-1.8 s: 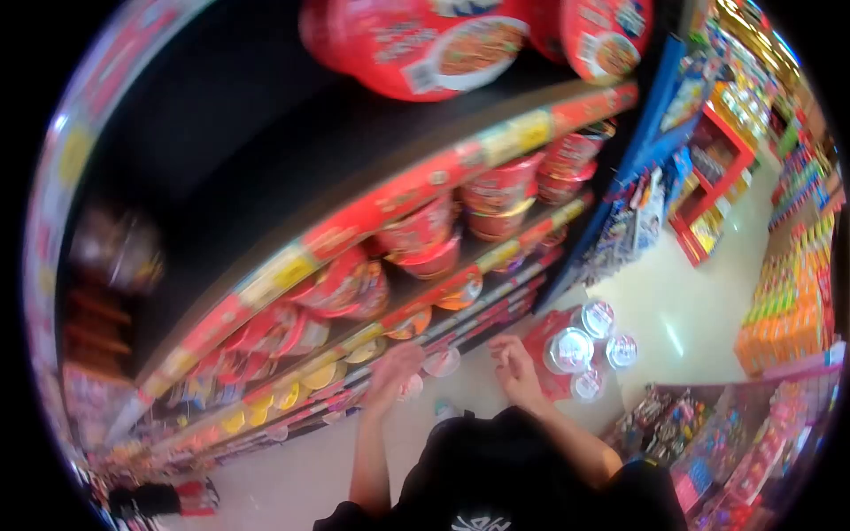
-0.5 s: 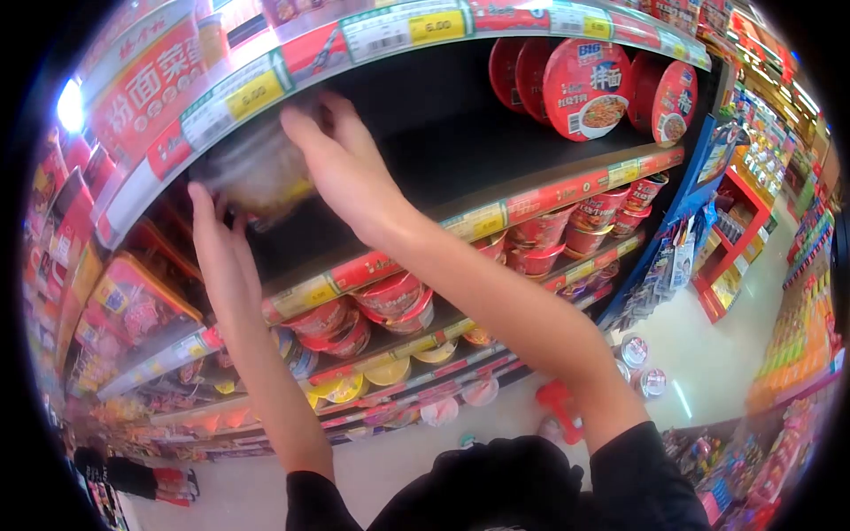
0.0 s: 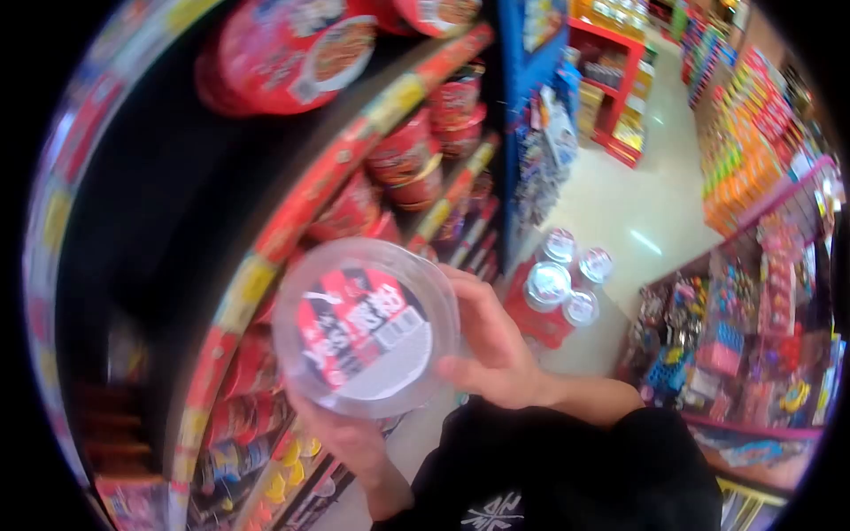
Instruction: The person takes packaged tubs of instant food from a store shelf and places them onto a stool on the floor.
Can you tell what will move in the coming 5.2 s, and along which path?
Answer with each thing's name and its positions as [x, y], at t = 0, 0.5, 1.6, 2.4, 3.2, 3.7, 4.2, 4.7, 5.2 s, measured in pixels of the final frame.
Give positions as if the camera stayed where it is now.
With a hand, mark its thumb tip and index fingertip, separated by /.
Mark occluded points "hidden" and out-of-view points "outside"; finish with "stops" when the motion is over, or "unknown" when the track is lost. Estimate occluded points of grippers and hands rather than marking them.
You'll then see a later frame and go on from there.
clear noodle tub with red and white label: [367, 327] [547, 330] [585, 301] stops
clear noodle tub with red and white label: [126, 353] [126, 353] [126, 353] [126, 353] [126, 353] [126, 353] [117, 357] [172, 382] [491, 335]
left hand: [340, 419]/[286, 359] [526, 339]/[514, 333] [577, 306]/[562, 312] [632, 446]/[654, 415] outside [105, 388]/[98, 389] [101, 389]/[107, 377] [143, 453]/[132, 398] [472, 364]/[449, 331]
right hand: [440, 365]/[432, 281] [570, 340]/[573, 324] [598, 307]/[608, 303] [568, 341]/[581, 332] [493, 357]/[498, 342] [112, 395]/[110, 371] [110, 342]/[112, 313] [191, 438]/[166, 359] [525, 349]/[527, 325]

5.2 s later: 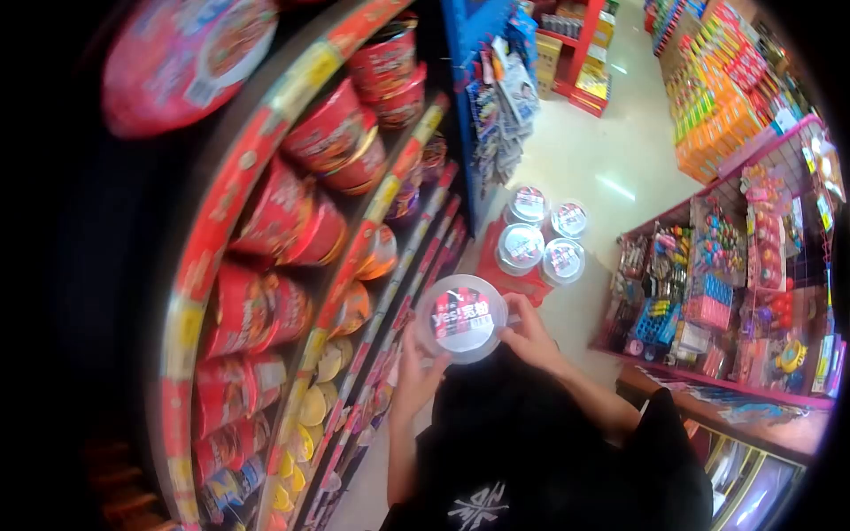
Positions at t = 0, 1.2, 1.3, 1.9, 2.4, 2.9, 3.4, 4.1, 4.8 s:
clear noodle tub with red and white label: [462, 319] [550, 220] [550, 220] [550, 220] [550, 220] [550, 220] [550, 220] [549, 224] [538, 235]
left hand: [444, 355]/[416, 321] [526, 255]/[511, 245] [522, 270]/[511, 263] [508, 302]/[497, 297] [501, 302]/[491, 299] [493, 301]/[486, 300] [538, 229]/[522, 223] [547, 233]/[531, 227] [508, 241]/[512, 242]
right hand: [501, 333]/[500, 305] [579, 237]/[581, 234] [582, 249]/[582, 246] [578, 292]/[569, 300] [587, 302]/[586, 305] [589, 297]/[588, 298] [576, 227]/[582, 219] [570, 236]/[577, 220] [567, 245]/[566, 220]

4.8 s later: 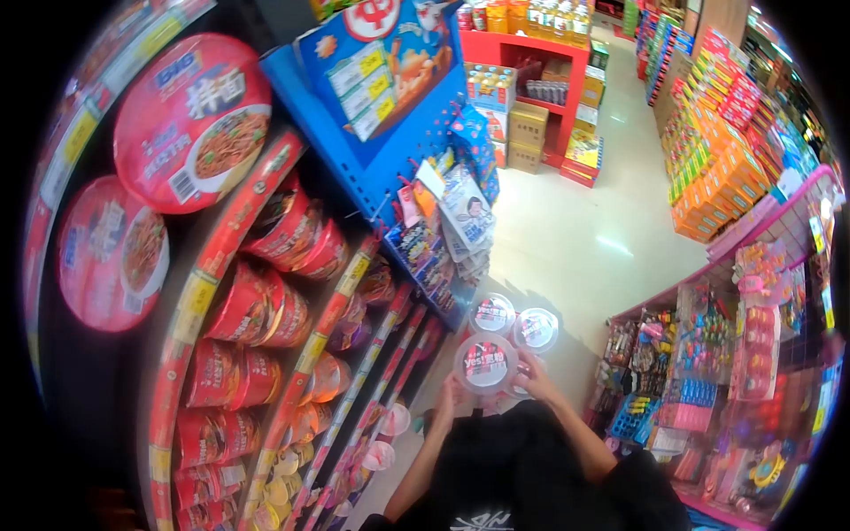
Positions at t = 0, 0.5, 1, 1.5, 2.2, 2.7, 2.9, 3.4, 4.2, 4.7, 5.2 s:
clear noodle tub with red and white label: [524, 377] [524, 377] [524, 377] [524, 377] [524, 377] [524, 377] [524, 377] [524, 377] [523, 377] [507, 396] [408, 419]
clear noodle tub with red and white label: [485, 364] [365, 420] [134, 456] [103, 378] [103, 363] stops
left hand: [445, 379]/[455, 373] [331, 462]/[330, 437] outside/[126, 480] [102, 431]/[96, 407] [107, 415]/[96, 388] [334, 488]/[334, 466] [397, 447]/[395, 435] [454, 412]/[454, 409] [504, 380]/[499, 383] [482, 403]/[480, 398] [373, 443]/[376, 429]
right hand: [509, 381]/[514, 352] [403, 453]/[380, 402] [161, 493]/[109, 455] [108, 390]/[81, 338] [110, 378]/[78, 343] [314, 438]/[303, 415] [437, 418]/[441, 401] [520, 407]/[533, 396] [538, 384]/[548, 374] [531, 413]/[536, 387] [428, 441]/[433, 405]

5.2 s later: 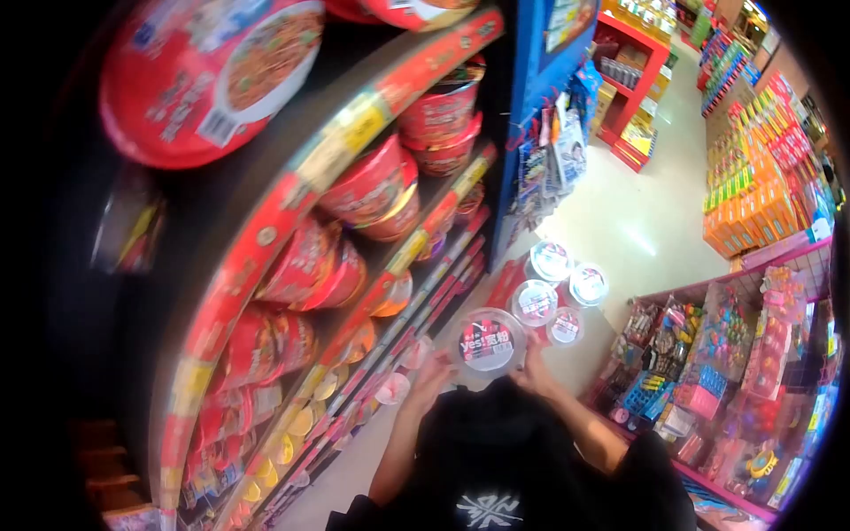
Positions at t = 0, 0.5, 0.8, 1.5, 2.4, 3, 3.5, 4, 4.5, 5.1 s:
clear noodle tub with red and white label: [486, 344] [222, 409] [63, 332] [75, 208] hidden hidden hidden hidden [79, 209] [79, 209]
clear noodle tub with red and white label: [534, 303] [534, 303] [534, 303] [534, 303] [534, 303] [534, 304] [530, 308] [513, 331] [438, 376] [107, 448]
left hand: [447, 367]/[448, 352] [257, 515]/[161, 422] [94, 392]/[51, 335] [84, 274]/[57, 247] [478, 364]/[475, 357] [521, 327]/[507, 322] [518, 308]/[509, 314] [492, 338]/[481, 328] [418, 449]/[378, 376] [144, 485]/[115, 478]
right hand: [504, 369]/[523, 329] [286, 464]/[269, 428] unknown

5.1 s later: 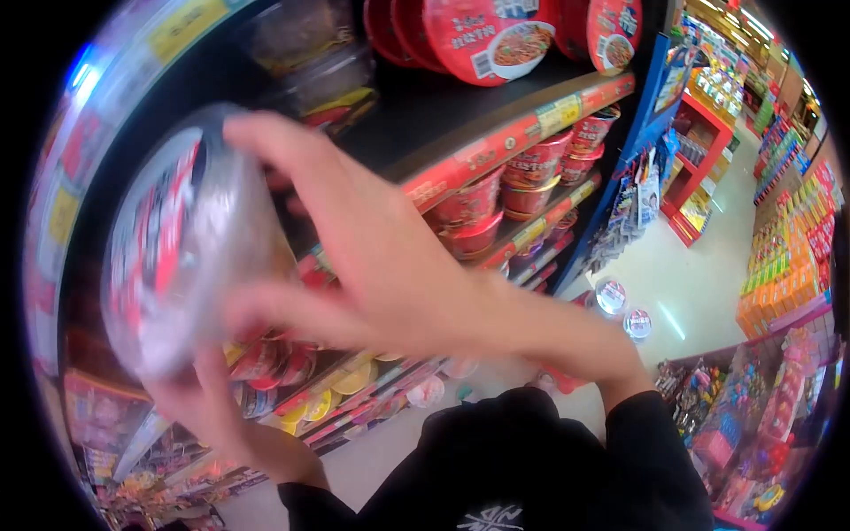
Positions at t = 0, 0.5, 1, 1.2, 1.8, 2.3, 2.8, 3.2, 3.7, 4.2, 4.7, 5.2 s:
clear noodle tub with red and white label: [193, 246] [227, 173] stops
clear noodle tub with red and white label: [609, 361] [609, 361] [609, 361] [609, 361] [609, 361] [609, 361] [607, 362] [604, 376] [587, 370] [504, 368] [168, 186] [185, 114]
left hand: [191, 336]/[144, 315] [201, 215]/[165, 196] [191, 216]/[133, 192] [281, 402]/[232, 372] [516, 386]/[511, 379] [571, 372]/[565, 372] [607, 358]/[591, 360] [601, 369]/[586, 367] [577, 367]/[567, 349] [476, 428]/[436, 333] [195, 267]/[134, 252] [177, 155]/[148, 159]
right hand: [258, 312]/[255, 119] [224, 188]/[245, 115] [240, 186]/[245, 138] [412, 340]/[433, 318] [564, 396]/[568, 389] [605, 384]/[611, 383] [617, 370]/[626, 367] [614, 384]/[621, 382] [597, 390]/[609, 372] [532, 391]/[583, 328] [215, 250]/[246, 70] [185, 132]/[221, 50]

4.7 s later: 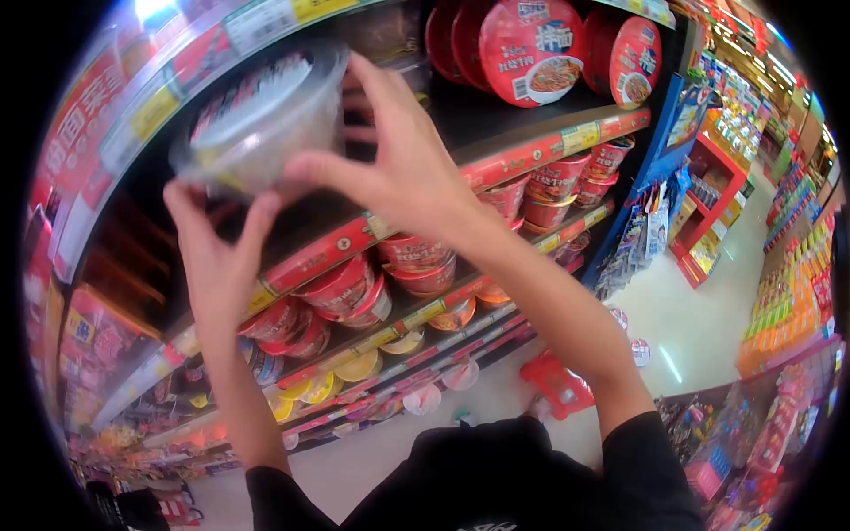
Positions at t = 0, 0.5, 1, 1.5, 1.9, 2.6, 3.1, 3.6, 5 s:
clear noodle tub with red and white label: [263, 122] [261, 80] stops
clear noodle tub with red and white label: [581, 359] [581, 359] [581, 359] [581, 359] [581, 359] [583, 358] [577, 363] [557, 357] [182, 223]
left hand: [269, 195]/[208, 172] [250, 112]/[215, 113] [393, 347]/[368, 330] [495, 410]/[491, 404] [533, 396]/[528, 393] [574, 350]/[559, 349] [561, 360]/[552, 356] [536, 361]/[525, 349] [184, 244]/[163, 233]
right hand: [305, 176]/[358, 50] [263, 94]/[306, 33] [420, 297]/[440, 240] [556, 426]/[570, 415] [574, 421]/[580, 420] [596, 372]/[597, 371] [588, 381]/[594, 371] [566, 388]/[582, 364] [201, 225]/[208, 157]

